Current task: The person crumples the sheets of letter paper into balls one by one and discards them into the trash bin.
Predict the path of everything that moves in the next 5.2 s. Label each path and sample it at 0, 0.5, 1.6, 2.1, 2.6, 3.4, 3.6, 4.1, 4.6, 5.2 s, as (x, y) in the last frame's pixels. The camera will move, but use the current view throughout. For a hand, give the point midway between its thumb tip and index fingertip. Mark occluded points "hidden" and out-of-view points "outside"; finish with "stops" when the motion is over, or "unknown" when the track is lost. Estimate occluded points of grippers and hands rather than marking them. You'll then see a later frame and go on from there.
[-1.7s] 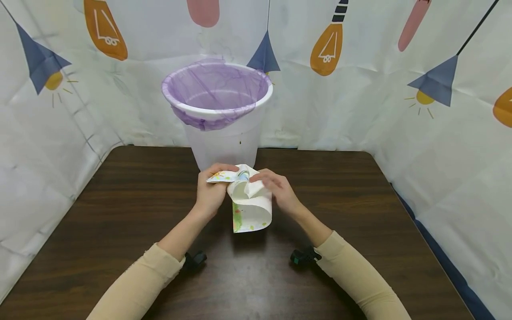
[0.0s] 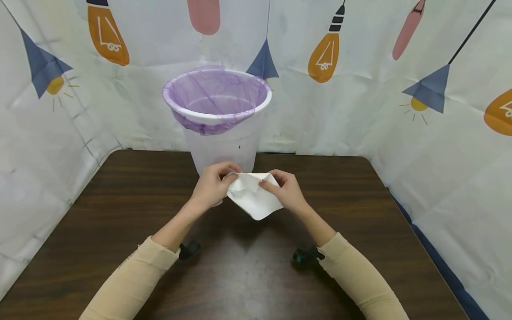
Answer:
left hand: (231, 175) (226, 169) (238, 172) (241, 174) (242, 172) (246, 177) (247, 178) (248, 181) (247, 179) (247, 184)

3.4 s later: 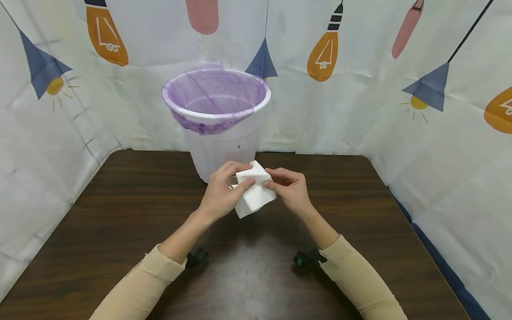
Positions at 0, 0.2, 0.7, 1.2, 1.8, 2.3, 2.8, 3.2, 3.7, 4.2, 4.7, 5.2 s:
white letter paper with colorful print: (254, 189) (254, 193) (254, 197) (255, 195) (254, 195) (254, 195) (256, 195) (260, 195) (262, 193) (265, 187) (266, 185) (264, 181)
left hand: (245, 177) (246, 178) (247, 180) (247, 179) (246, 183) (244, 186) (246, 188) (251, 187) (252, 183) (252, 190) (256, 194) (252, 189)
right hand: (256, 180) (256, 180) (254, 181) (257, 183) (258, 185) (251, 186) (254, 182) (259, 180) (265, 178) (268, 175) stops

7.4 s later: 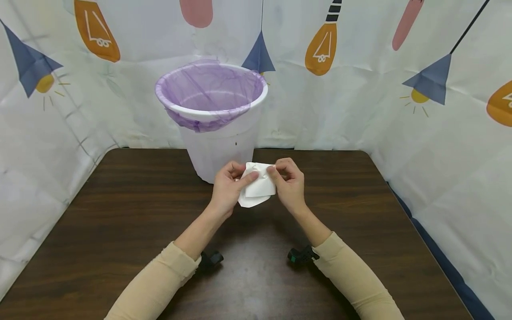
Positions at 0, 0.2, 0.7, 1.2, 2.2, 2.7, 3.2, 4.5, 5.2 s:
white letter paper with colorful print: (257, 183) (256, 184) (254, 186) (256, 187) (261, 174) (259, 170) (254, 172) stops
right hand: (262, 172) (258, 174) (254, 177) (258, 177) (261, 169) (259, 170) (256, 172) (254, 176) (253, 177)

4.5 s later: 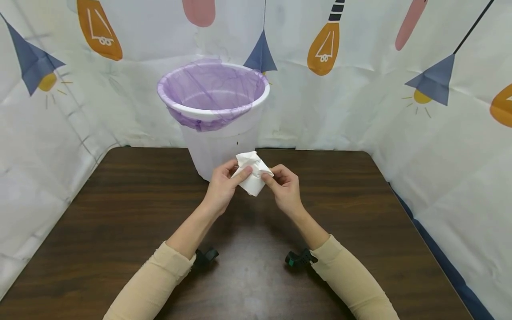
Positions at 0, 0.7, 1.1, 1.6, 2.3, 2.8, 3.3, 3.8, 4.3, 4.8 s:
white letter paper with colorful print: (253, 172) (252, 173) (251, 177) (253, 180) (257, 184) (257, 181) (261, 175) stops
left hand: (244, 166) (245, 167) (244, 170) (246, 173) (246, 176) (244, 171) (253, 178) (253, 178) (253, 178) (248, 175)

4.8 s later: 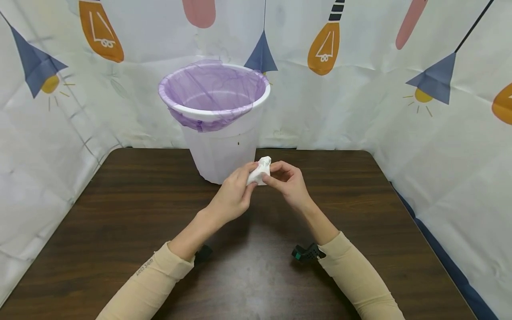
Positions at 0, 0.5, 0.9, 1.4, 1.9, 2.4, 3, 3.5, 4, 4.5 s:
right hand: (257, 176) (254, 170) (254, 169) (254, 167) (250, 170) (249, 171) (253, 174) (255, 168) (262, 167) (255, 175)

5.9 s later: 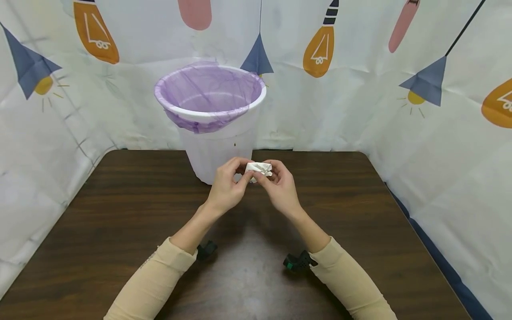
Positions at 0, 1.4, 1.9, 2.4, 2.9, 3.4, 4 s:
white letter paper with colorful print: (258, 169) (254, 166) (255, 168) (258, 163) (267, 149) (270, 136) (268, 129)
left hand: (247, 169) (243, 169) (243, 172) (237, 164) (176, 128) (126, 94) (146, 90)
right hand: (249, 170) (248, 167) (249, 172) (252, 165) (262, 151) (266, 137) (265, 128)

